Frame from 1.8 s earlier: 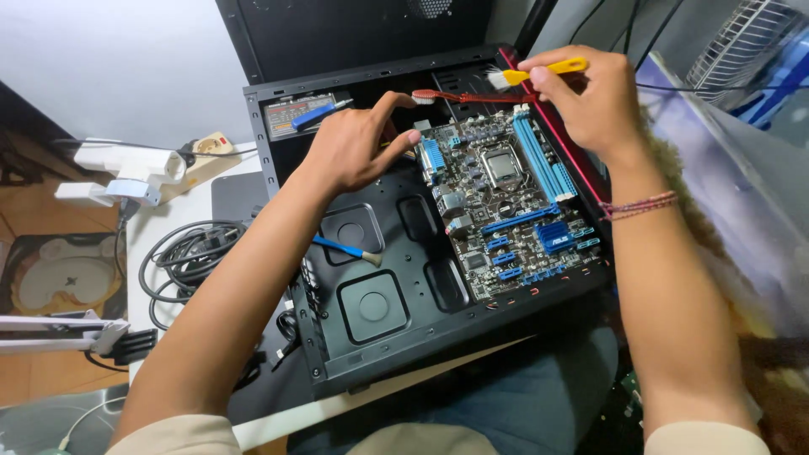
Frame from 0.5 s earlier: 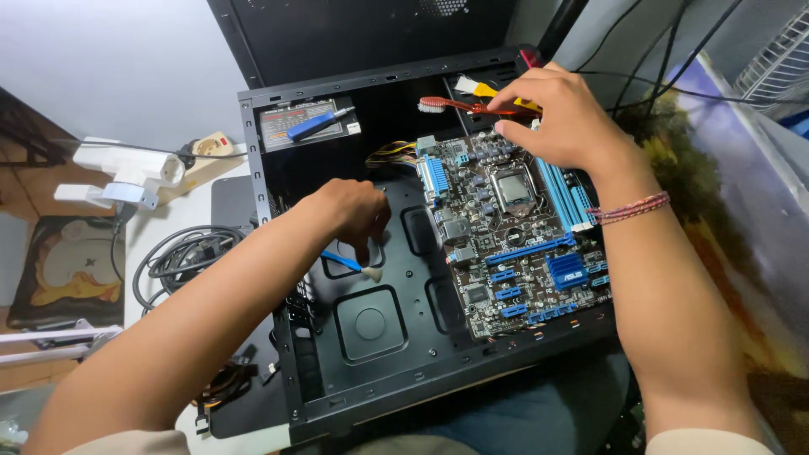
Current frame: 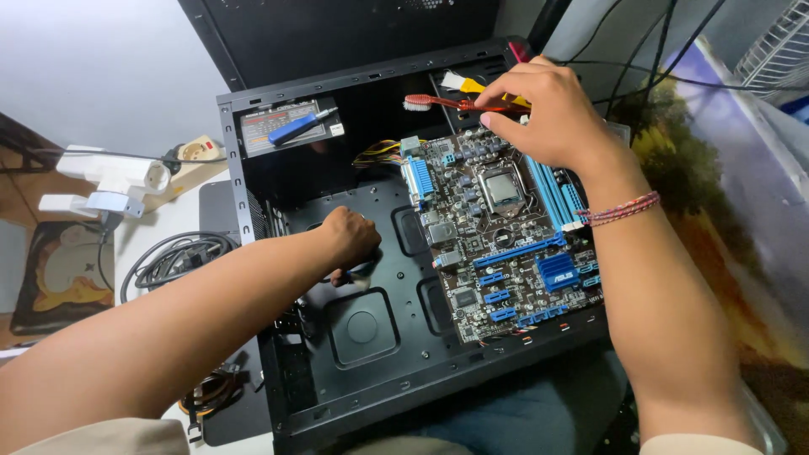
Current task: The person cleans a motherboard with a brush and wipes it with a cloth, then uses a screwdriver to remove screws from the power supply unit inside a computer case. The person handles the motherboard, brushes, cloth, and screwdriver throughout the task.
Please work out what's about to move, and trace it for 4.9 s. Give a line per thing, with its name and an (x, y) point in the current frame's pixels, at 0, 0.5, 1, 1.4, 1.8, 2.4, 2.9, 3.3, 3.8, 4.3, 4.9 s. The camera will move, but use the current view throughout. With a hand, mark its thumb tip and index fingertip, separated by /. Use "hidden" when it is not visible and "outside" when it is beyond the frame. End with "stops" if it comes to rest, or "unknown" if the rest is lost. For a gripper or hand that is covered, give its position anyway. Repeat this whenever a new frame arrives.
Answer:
small yellow-handled brush: (485, 90) (488, 96) (486, 100) (492, 96) (499, 110) stops
blue-handled brush: (358, 269) (355, 228) (341, 147) (453, 50) (485, 73) (497, 91) (501, 106) stops
ASUS motherboard: (503, 233) (503, 233) (503, 233) (503, 233) (503, 233) (503, 233) (521, 247) (519, 249) (519, 250) (506, 247) (534, 256)
left hand: (365, 252)/(359, 248) (345, 224)/(363, 228) (344, 156)/(346, 139) (449, 32)/(433, 28) (478, 58)/(467, 65) (430, 135)/(393, 113) (451, 198)/(422, 183) (459, 212)/(441, 196) (455, 209)/(444, 195) (436, 208)/(424, 200) (447, 202)/(444, 190)
right hand: (487, 120)/(487, 106) (491, 109)/(492, 94) (492, 106)/(486, 85) (477, 114)/(494, 67) (498, 98)/(502, 73) (520, 98)/(516, 80) (610, 230)/(609, 211) (585, 263)/(576, 245) (597, 257)/(581, 244) (585, 251)/(570, 240) (622, 262)/(611, 256)

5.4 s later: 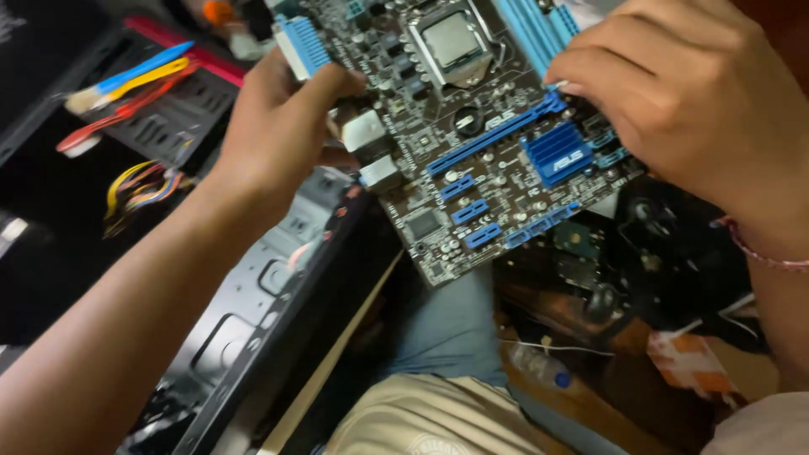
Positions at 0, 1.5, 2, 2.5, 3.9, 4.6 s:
ASUS motherboard: (470, 107) (682, 132) (680, 132) (686, 128) (689, 121) (698, 113)
left hand: (348, 80)/(348, 68) (639, 92)/(613, 111) (639, 97)/(600, 94) (635, 97)/(613, 86) stops
right hand: (588, 75)/(580, 80) (755, 140)/(744, 130) (751, 142)/(740, 134) (751, 144)/(738, 131) (731, 144)/(729, 130) (690, 141)/(697, 125)

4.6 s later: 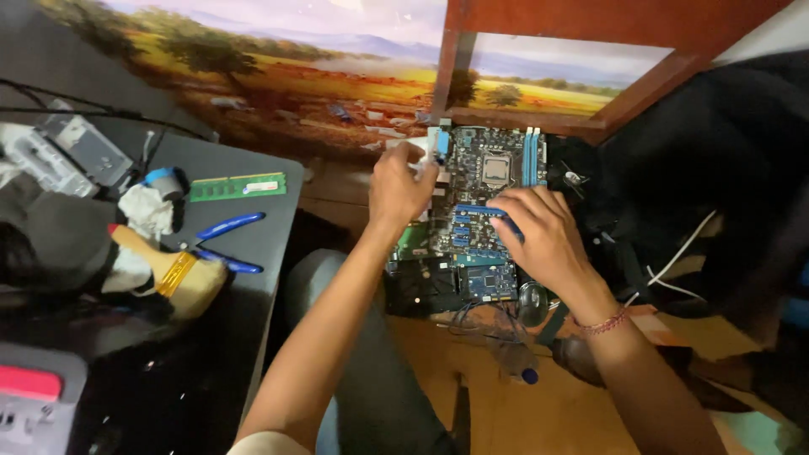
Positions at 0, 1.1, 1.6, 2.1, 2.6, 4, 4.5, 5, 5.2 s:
left hand: (433, 162)/(418, 156) outside unknown
right hand: (493, 222)/(492, 205) outside unknown

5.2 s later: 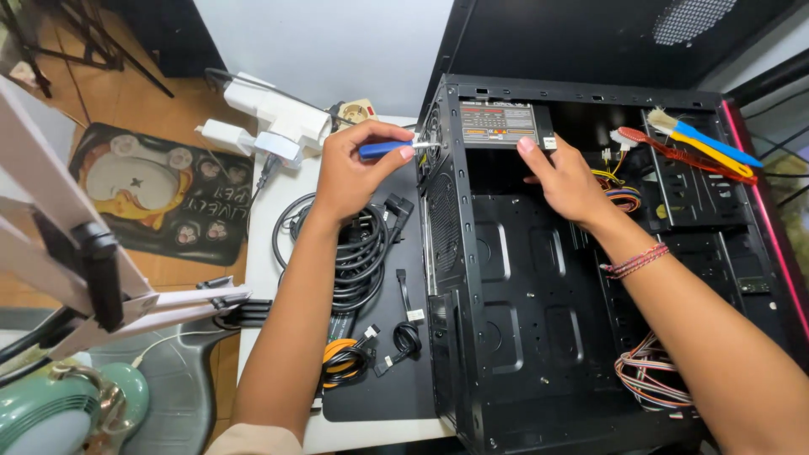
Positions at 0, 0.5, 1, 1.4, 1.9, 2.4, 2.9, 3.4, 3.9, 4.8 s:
blue-handled screwdriver: (393, 148) (395, 138) (400, 139) stops
left hand: (409, 154)/(408, 137) (406, 147)/(398, 120) (407, 149)/(399, 131) (412, 150)/(405, 131) (407, 146)/(399, 127) (409, 148)/(402, 128) (410, 148)/(401, 128) (410, 139)/(406, 129) (414, 138)/(410, 135) (409, 130)/(397, 148)

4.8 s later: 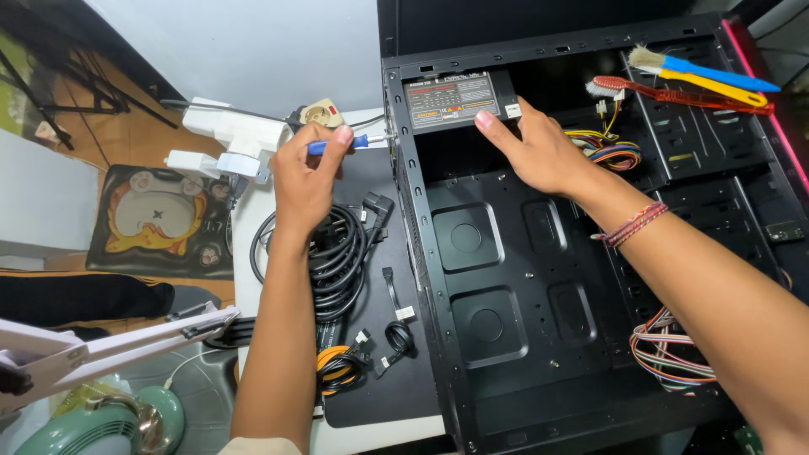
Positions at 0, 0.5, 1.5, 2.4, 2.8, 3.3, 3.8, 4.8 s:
left hand: (350, 133)/(347, 154) (338, 142)/(336, 139) (347, 132)/(347, 123) (344, 126)/(336, 142) (334, 140)/(340, 140) (342, 139)/(342, 154) (352, 139)/(344, 149) (337, 124)/(336, 154)
right hand: (483, 116)/(486, 107) (483, 116)/(488, 109) (483, 116)/(489, 107) (482, 116)/(489, 105) (483, 116)/(488, 107) (485, 116)/(493, 103) (487, 119)/(505, 103) (485, 119)/(497, 103)

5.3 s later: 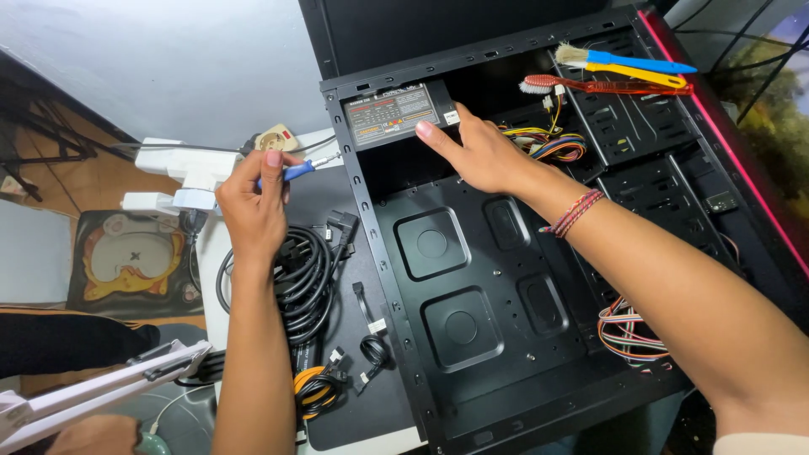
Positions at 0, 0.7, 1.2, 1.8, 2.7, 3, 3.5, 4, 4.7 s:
blue-handled screwdriver: (296, 171) (298, 169) (300, 172) (271, 147) (284, 149) (285, 145) (293, 129) (280, 118) (276, 124)
left hand: (274, 149)/(294, 159) (295, 159)/(296, 172) (287, 154)/(298, 191) (322, 167)/(294, 173) (332, 155)/(301, 172) (330, 153)/(304, 169) (324, 142)/(311, 152) (318, 130)/(301, 139) (322, 147)/(300, 147)

